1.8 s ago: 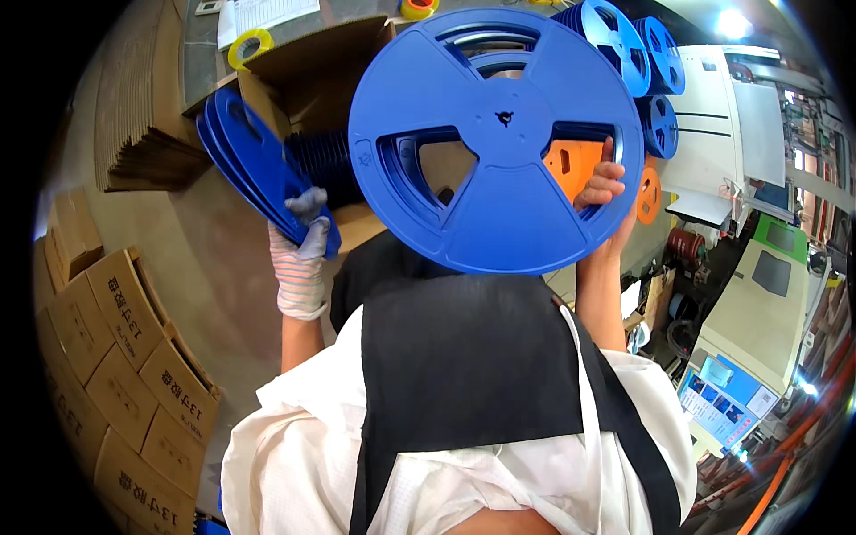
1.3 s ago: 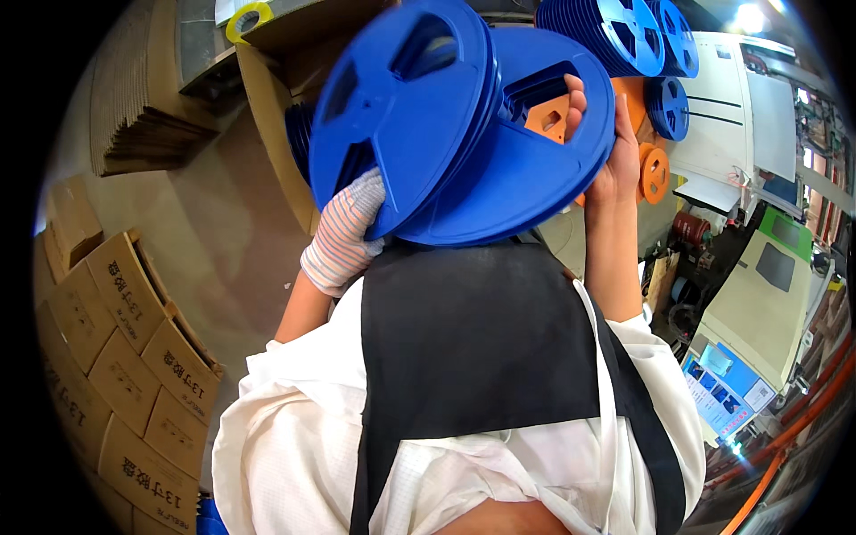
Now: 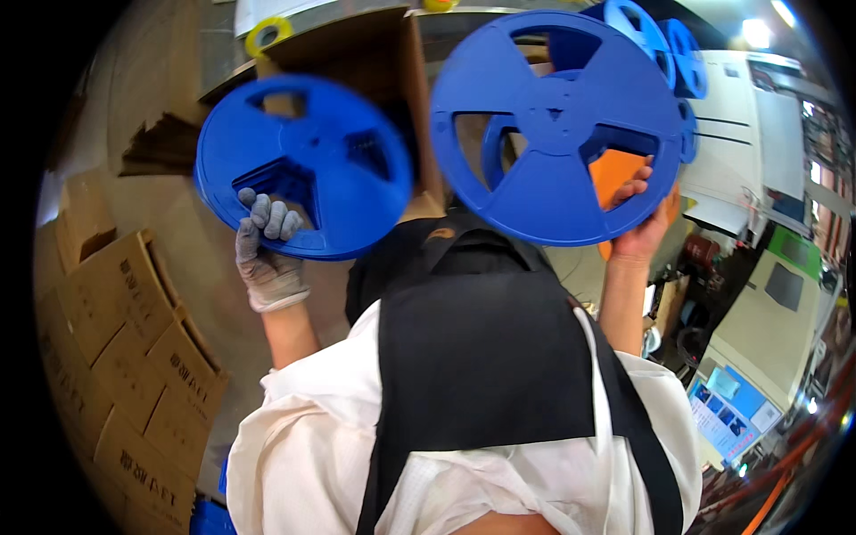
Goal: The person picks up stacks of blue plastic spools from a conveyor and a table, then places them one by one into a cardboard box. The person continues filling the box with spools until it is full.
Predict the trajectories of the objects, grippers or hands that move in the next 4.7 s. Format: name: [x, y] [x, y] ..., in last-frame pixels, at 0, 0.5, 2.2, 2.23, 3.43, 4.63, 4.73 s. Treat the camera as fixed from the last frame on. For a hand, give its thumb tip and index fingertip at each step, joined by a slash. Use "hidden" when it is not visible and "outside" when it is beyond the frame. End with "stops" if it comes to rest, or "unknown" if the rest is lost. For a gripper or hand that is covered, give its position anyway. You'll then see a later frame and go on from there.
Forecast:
stack of blue plastic spools: [305, 163] [309, 186] [334, 159] [332, 160] [304, 202] [351, 152] [353, 148]
small stack of blue plastic spools: [555, 127] [547, 119] [574, 147] [573, 148] [538, 130] hidden hidden
left hand: [253, 222]/[253, 191] [301, 202]/[297, 191] [238, 254]/[247, 231] [237, 254]/[246, 231] [295, 213]/[285, 207] [256, 235]/[267, 220] [254, 238]/[264, 222]
right hand: [662, 191]/[649, 159] [662, 193]/[649, 161] [655, 186]/[632, 163] [655, 186]/[632, 162] [658, 197]/[633, 163] [523, 153]/[496, 152] [505, 146]/[473, 150]

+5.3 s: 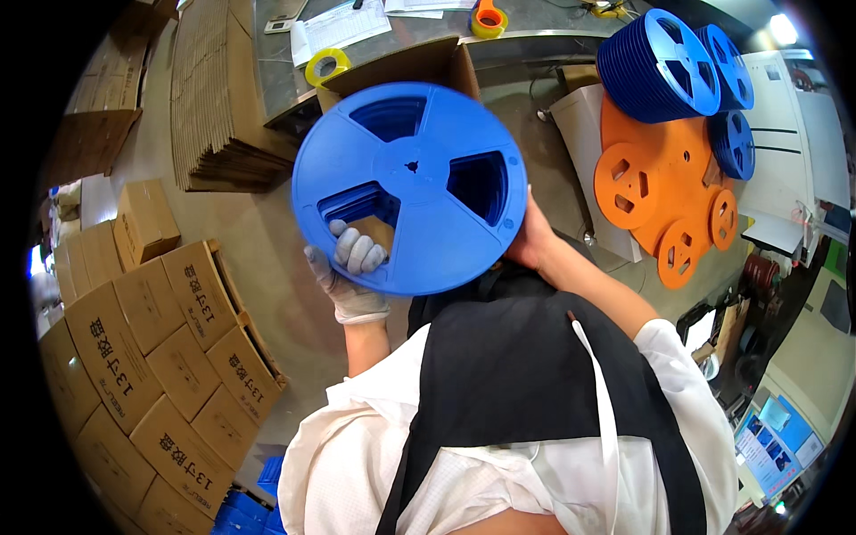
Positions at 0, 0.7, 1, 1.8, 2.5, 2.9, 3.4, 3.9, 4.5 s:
stack of blue plastic spools: [409, 185] [435, 161] [441, 133] [447, 118] [449, 122] [440, 126] [427, 116] [432, 123] [440, 97]
left hand: [310, 251]/[337, 230] [426, 168]/[439, 167] [444, 137]/[451, 136] [442, 114]/[446, 113] [445, 118]/[449, 116] [431, 112]/[434, 115] [418, 110]/[422, 113] [430, 114]/[433, 117] [441, 113]/[426, 114]
right hand: [529, 180]/[479, 191] [450, 219]/[458, 179] [459, 179]/[469, 150] [482, 163]/[490, 141] [492, 188]/[495, 168] stops

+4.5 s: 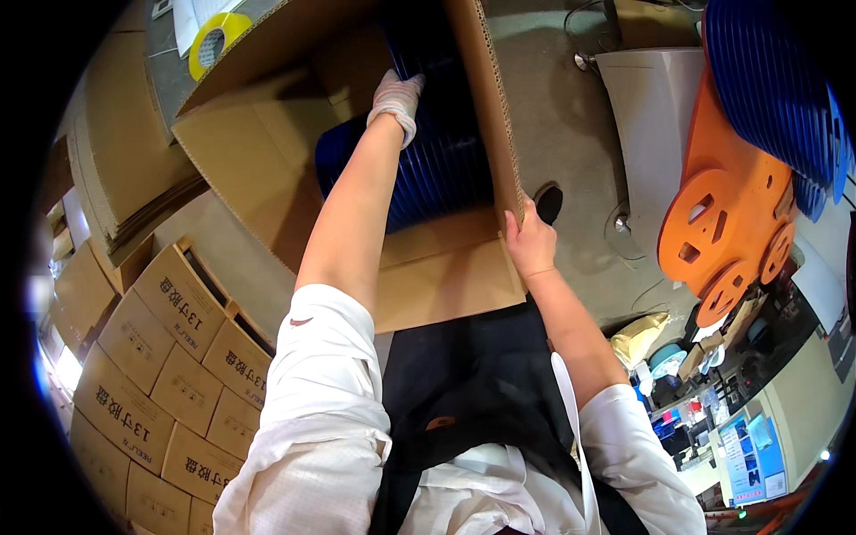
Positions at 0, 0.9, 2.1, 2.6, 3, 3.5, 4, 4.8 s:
stack of blue plastic spools: [417, 47] [388, 107] hidden hidden hidden hidden hidden hidden
left hand: [419, 77]/[396, 75] [389, 118]/[384, 101] [380, 221]/[369, 219] [343, 185]/[328, 172] [342, 196]/[326, 195] [349, 217]/[338, 202] [335, 211]/[330, 206] [367, 232]/[358, 221]
right hand: [509, 213]/[518, 185] [510, 213]/[518, 187] [520, 210]/[530, 192] [525, 209]/[545, 190] [522, 209]/[542, 192] [522, 210]/[543, 191] [523, 212]/[543, 196] [525, 207]/[544, 188]

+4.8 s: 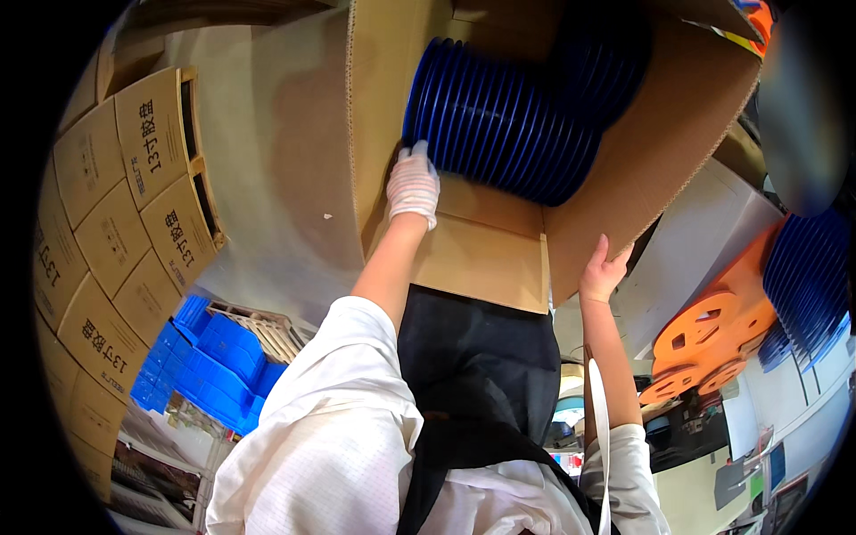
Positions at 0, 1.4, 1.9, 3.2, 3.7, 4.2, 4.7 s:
single blue plastic spool: [421, 96] [425, 92] [343, 152] [423, 97] [425, 95] [419, 100] [419, 100]
left hand: [425, 161]/[421, 145] [432, 135]/[428, 133] [282, 270]/[302, 215] [432, 149]/[418, 133] [431, 123]/[423, 82] [460, 259]/[452, 220] [400, 312]/[392, 295]
right hand: [604, 236]/[623, 230] [603, 233]/[626, 226] [598, 232]/[622, 226] [508, 240]/[504, 204] [591, 229]/[593, 199] [586, 221]/[590, 188] [628, 302]/[651, 269]

